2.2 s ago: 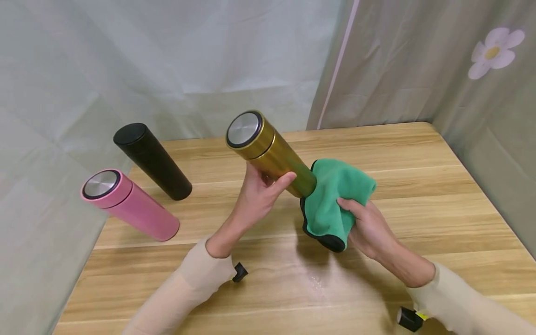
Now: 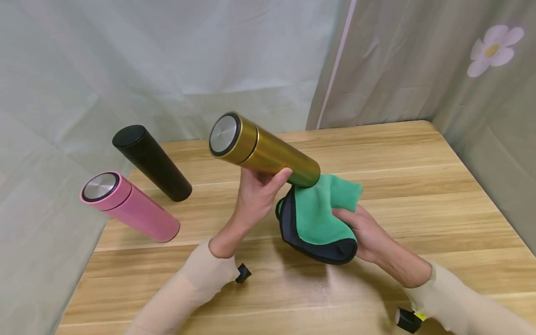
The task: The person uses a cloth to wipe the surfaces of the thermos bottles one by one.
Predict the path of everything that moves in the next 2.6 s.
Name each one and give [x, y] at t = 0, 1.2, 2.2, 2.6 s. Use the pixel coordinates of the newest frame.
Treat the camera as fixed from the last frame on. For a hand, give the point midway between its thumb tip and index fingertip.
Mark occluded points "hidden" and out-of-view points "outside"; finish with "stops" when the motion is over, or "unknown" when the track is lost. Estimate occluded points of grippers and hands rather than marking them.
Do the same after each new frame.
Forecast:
green and black cloth: [318, 218] [330, 186] [314, 213] hidden
right hand: [315, 210] [316, 182] [308, 207] unknown

